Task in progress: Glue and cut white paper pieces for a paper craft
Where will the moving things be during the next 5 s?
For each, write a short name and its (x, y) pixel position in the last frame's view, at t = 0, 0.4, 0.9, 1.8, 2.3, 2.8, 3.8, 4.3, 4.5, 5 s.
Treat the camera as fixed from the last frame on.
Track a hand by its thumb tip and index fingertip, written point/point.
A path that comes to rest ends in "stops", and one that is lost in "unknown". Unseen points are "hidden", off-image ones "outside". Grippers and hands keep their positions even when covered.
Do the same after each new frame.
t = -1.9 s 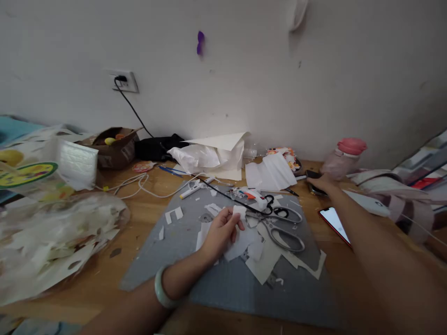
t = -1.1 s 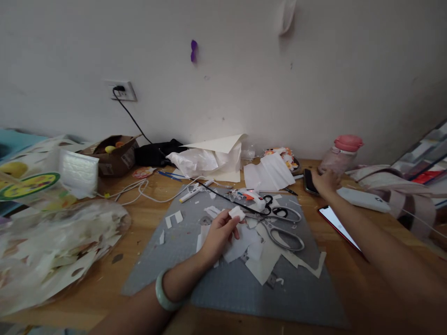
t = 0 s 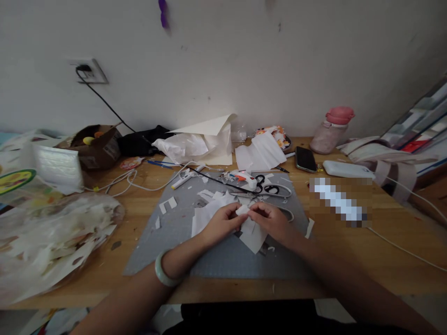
small folded white paper piece: (243, 211) (242, 208) (241, 213) (236, 207) (230, 201) (213, 190) (210, 187) stops
white hot glue gun with orange trigger: (245, 179) (245, 179) (245, 179) (245, 179) (245, 177) (263, 167) (249, 170) (245, 173) stops
left hand: (250, 216)/(244, 218) (248, 211)/(242, 214) (250, 215)/(243, 220) (243, 207)/(237, 213) (236, 200)/(232, 206) (218, 188)/(213, 192) (210, 185)/(210, 187) stops
right hand: (248, 213)/(248, 216) (246, 216)/(247, 221) (248, 213)/(249, 217) (254, 200)/(254, 204) (241, 178)/(251, 185) (256, 177)/(257, 170) (246, 183)/(254, 173) (246, 185)/(250, 177) stops

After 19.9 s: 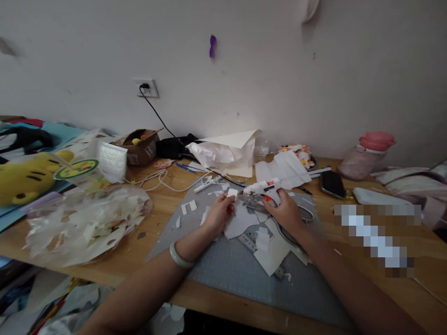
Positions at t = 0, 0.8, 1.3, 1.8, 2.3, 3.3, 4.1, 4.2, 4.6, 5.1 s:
small folded white paper piece: (233, 194) (233, 193) (232, 194) (232, 194) (232, 194) (233, 193) (232, 194) (233, 195) (250, 207) (255, 214)
white hot glue gun with orange trigger: (265, 187) (265, 187) (266, 187) (266, 187) (265, 187) (265, 187) (267, 186) (269, 186) (265, 177) (262, 175)
left hand: (236, 197)/(231, 200) (236, 196)/(231, 200) (236, 197)/(230, 199) (236, 197)/(231, 199) (236, 196)/(230, 199) (237, 197)/(231, 199) (235, 197)/(230, 200) (236, 198)/(230, 201) (252, 210)/(244, 211) (257, 218)/(250, 218)
right hand: (263, 200)/(271, 194) (263, 200)/(271, 194) (263, 199)/(271, 194) (263, 198)/(271, 194) (262, 200)/(270, 193) (263, 199)/(271, 193) (263, 199)/(271, 194) (265, 198)/(272, 192) (257, 185)/(262, 182) (257, 181)/(258, 181)

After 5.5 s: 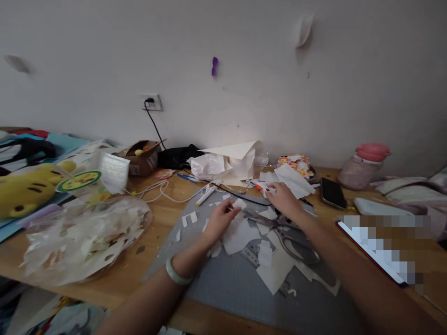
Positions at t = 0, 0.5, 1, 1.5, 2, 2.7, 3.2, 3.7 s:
small folded white paper piece: (240, 205) (227, 198) (226, 197) (226, 197) (226, 197) (226, 197) hidden hidden
irregularly cut white paper sheet: (240, 234) (240, 234) (237, 232) (252, 230) (260, 230) (251, 210) (237, 195) (227, 189)
large silver scissors: (276, 224) (276, 224) (276, 224) hidden hidden (280, 225) (276, 225) (291, 211)
left hand: (240, 208)/(237, 209) (225, 207)/(223, 209) (222, 224)/(219, 221) (224, 232)/(221, 226) (253, 243)/(247, 226) (244, 221)/(248, 208) (239, 214)/(237, 193) (232, 206)/(229, 184)
right hand: (267, 193)/(266, 190) (274, 235)/(272, 234) (255, 235)/(253, 237) (276, 225)/(272, 227) (268, 226)/(272, 222) (292, 239)/(290, 226) (290, 240)/(290, 232) (299, 232)/(275, 232)

